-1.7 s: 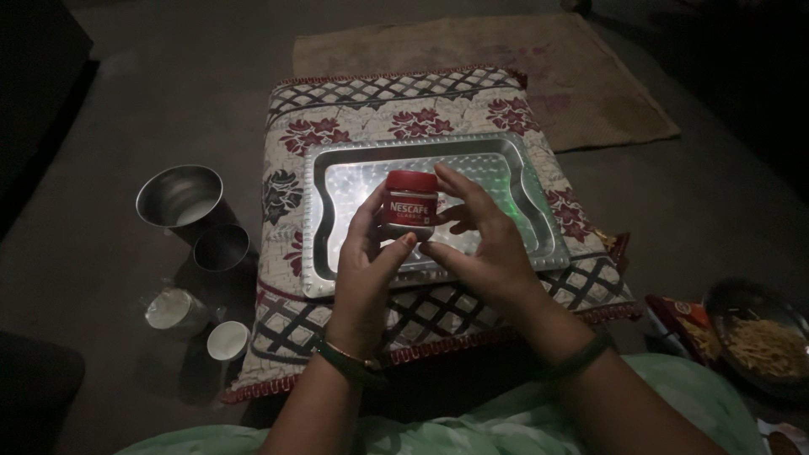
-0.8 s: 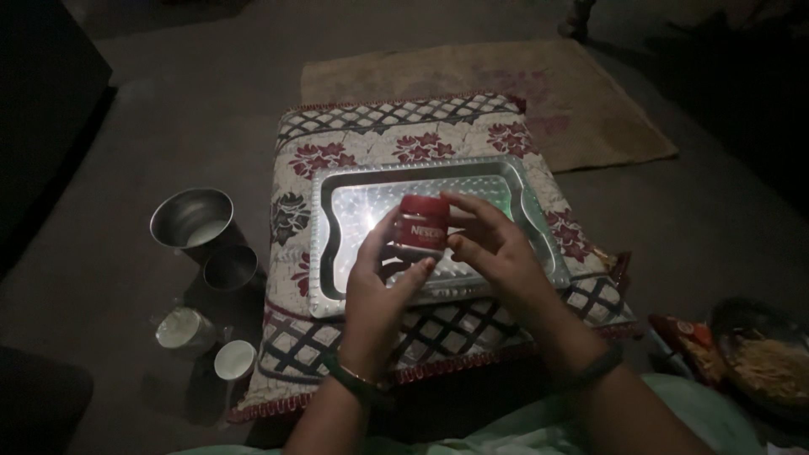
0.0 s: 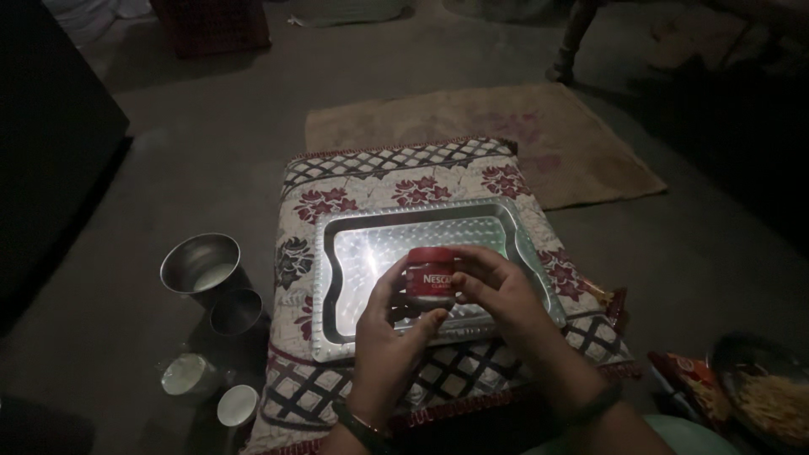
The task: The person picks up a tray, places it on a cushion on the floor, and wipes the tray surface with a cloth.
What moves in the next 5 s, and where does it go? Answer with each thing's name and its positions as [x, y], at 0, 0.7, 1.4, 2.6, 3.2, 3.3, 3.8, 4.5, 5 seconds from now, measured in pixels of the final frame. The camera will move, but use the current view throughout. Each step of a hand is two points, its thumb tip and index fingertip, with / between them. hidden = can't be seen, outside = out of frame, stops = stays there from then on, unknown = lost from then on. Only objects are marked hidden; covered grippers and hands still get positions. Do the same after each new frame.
Nescafe coffee jar: [430, 282] [435, 285] [427, 289] [419, 294] [419, 284] [418, 285] [435, 296] [446, 304] [444, 302]
red jar lid: [431, 255] [440, 259] [454, 279] [451, 293] [451, 281] [447, 277] [449, 268] [448, 275] [441, 275]
left hand: [445, 315]/[407, 258] [444, 321]/[412, 257] [391, 301]/[395, 245] [361, 287]/[395, 244] [423, 293]/[408, 259] [425, 294]/[410, 264] [455, 328]/[430, 270] [453, 322]/[447, 293] [450, 323]/[442, 283]
right hand: [458, 278]/[450, 252] [461, 279]/[450, 259] [451, 279]/[436, 263] [423, 320]/[435, 267] [432, 312]/[440, 250] [436, 303]/[447, 243] [461, 277]/[449, 260] stops

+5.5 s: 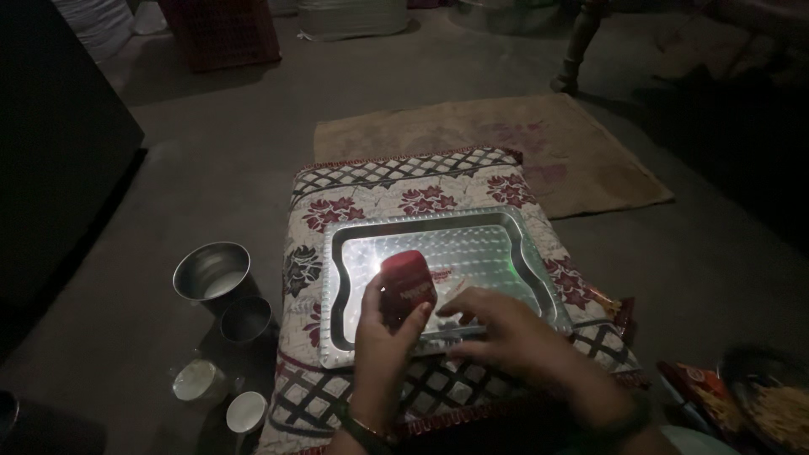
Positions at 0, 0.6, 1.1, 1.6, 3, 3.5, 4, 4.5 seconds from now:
Nescafe coffee jar: [410, 292] [412, 302] [413, 303] [412, 305] [419, 307] [441, 328] stops
red jar lid: [403, 264] [408, 273] [410, 275] [410, 277] [418, 279] [451, 304] [451, 307] [444, 316]
rectangular steel tray: [441, 284] [436, 278] [431, 248] [432, 247] [426, 233] stops
left hand: [425, 306]/[393, 266] [431, 314]/[396, 270] [432, 318]/[398, 277] [432, 320]/[395, 276] [434, 321]/[399, 276] [455, 350]/[438, 295] [441, 351]/[436, 312] [440, 348]/[429, 302]
right hand: [452, 352]/[438, 311] [454, 345]/[442, 328] [444, 313]/[443, 304] [441, 312]/[449, 305] [448, 303]/[440, 294] [435, 303]/[445, 289] [429, 306]/[461, 305] [425, 324]/[453, 304]

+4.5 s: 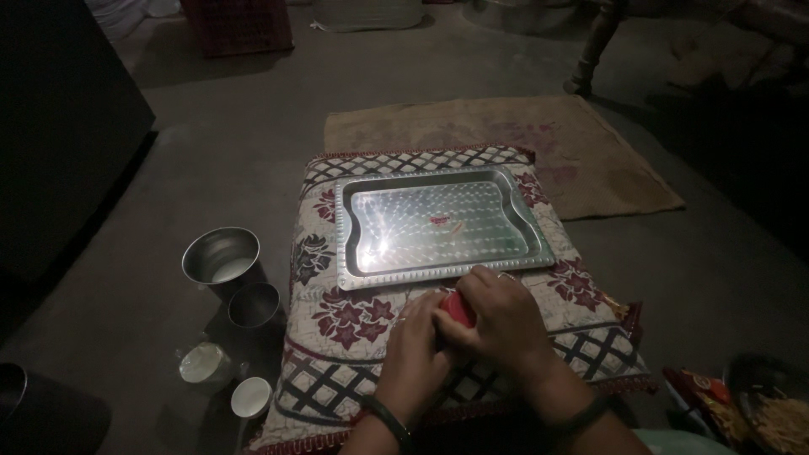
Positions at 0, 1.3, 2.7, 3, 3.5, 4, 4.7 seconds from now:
Nescafe coffee jar: [446, 321] hidden [452, 323] [487, 306] [556, 293] [556, 294] hidden
red jar lid: [456, 308] hidden [467, 306] [505, 291] [568, 278] [569, 278] hidden
left hand: [450, 340]/[441, 294] [457, 347]/[449, 299] [459, 345]/[452, 306] [477, 345]/[445, 281] [481, 349]/[447, 288] [476, 344]/[448, 290] [471, 343]/[450, 292]
right hand: [438, 314]/[466, 297] [453, 293]/[472, 309] [453, 330]/[456, 287] [480, 313]/[496, 279] [550, 301]/[571, 270] [544, 299]/[571, 274] [515, 281]/[532, 243]

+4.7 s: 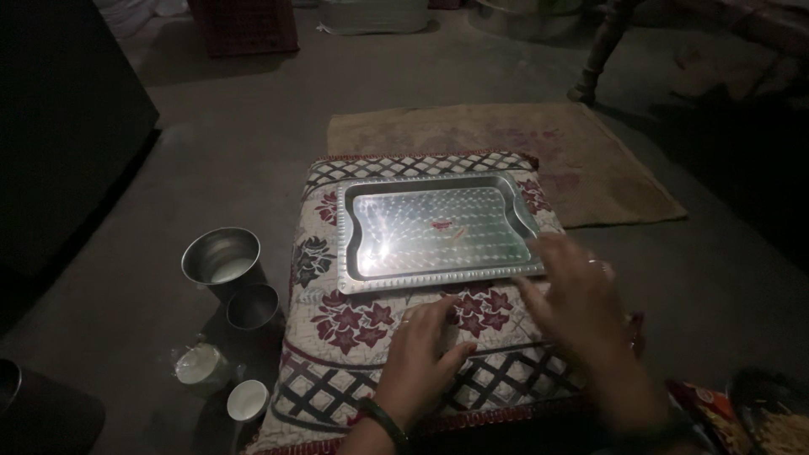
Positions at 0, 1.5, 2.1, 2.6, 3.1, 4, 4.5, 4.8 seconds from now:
large steel tumbler of milk: [226, 265] [226, 265] [207, 258] [213, 254] [207, 253] [205, 249] [188, 216] [214, 201]
left hand: [471, 345]/[450, 294] [216, 258]/[183, 238] [217, 272]/[180, 246] [174, 267]/[128, 248] [193, 268]/[137, 254] [193, 266]/[141, 257] [193, 255]/[128, 234] [160, 246]/[105, 217]
right hand: [515, 283]/[533, 245] [251, 283]/[253, 252] [232, 270]/[222, 229] [247, 270]/[227, 241] [237, 258]/[232, 244] [241, 259]/[247, 249] [214, 239]/[222, 231] [233, 223]/[237, 210]

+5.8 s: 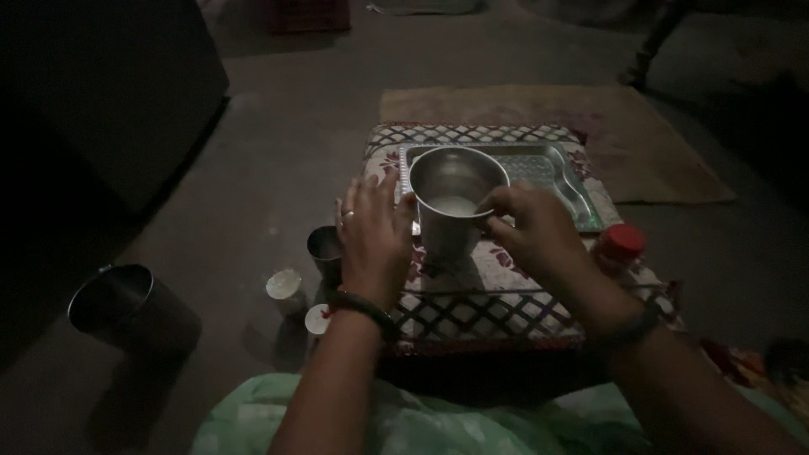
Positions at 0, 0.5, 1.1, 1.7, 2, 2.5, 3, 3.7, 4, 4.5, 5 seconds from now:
large steel tumbler of milk: [456, 200] [500, 236] [503, 232] [512, 228] [513, 230] [512, 231] [510, 240] stops
left hand: [410, 196]/[392, 174] [469, 243]/[445, 211] [480, 249]/[446, 202] [488, 262]/[467, 204] [488, 263]/[468, 206] [487, 262]/[468, 205] [484, 264]/[466, 206] [491, 270]/[477, 213] [522, 282]/[515, 223] [610, 316]/[622, 249] [623, 298]/[616, 237]
right hand: [484, 221]/[484, 213] [529, 263]/[524, 252] [532, 259]/[526, 244] [545, 251]/[537, 233] [544, 255]/[534, 229] [544, 260]/[537, 225] [605, 230]/[619, 196] [591, 255]/[619, 223] [597, 253]/[613, 224] [607, 249]/[623, 219] [601, 260]/[615, 224]

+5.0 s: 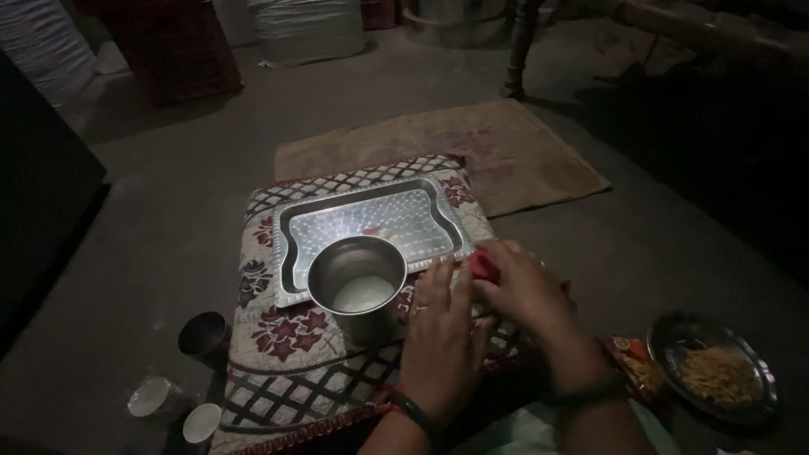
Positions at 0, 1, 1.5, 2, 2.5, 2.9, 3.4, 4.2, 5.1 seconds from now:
Nescafe coffee jar: hidden hidden [482, 275] [391, 272] [271, 267] [234, 271] [193, 273] [209, 268] [229, 261]
red jar lid: [484, 267] [489, 270] [492, 260] [389, 243] [283, 247] [237, 248] [213, 246] [247, 259] [283, 252]
left hand: [488, 321]/[465, 263] [480, 315]/[463, 258] [489, 295]/[469, 239] [397, 283]/[365, 212] [302, 277]/[272, 222] [268, 271]/[249, 242] [224, 275]/[227, 244] [213, 265]/[219, 238] [241, 271]/[244, 249]
right hand: [475, 280]/[482, 241] [477, 285]/[488, 249] [476, 282]/[491, 238] [377, 274]/[388, 219] [273, 280]/[285, 229] [227, 272]/[248, 224] [201, 268]/[221, 218] [238, 259]/[245, 233] [271, 280]/[282, 231]

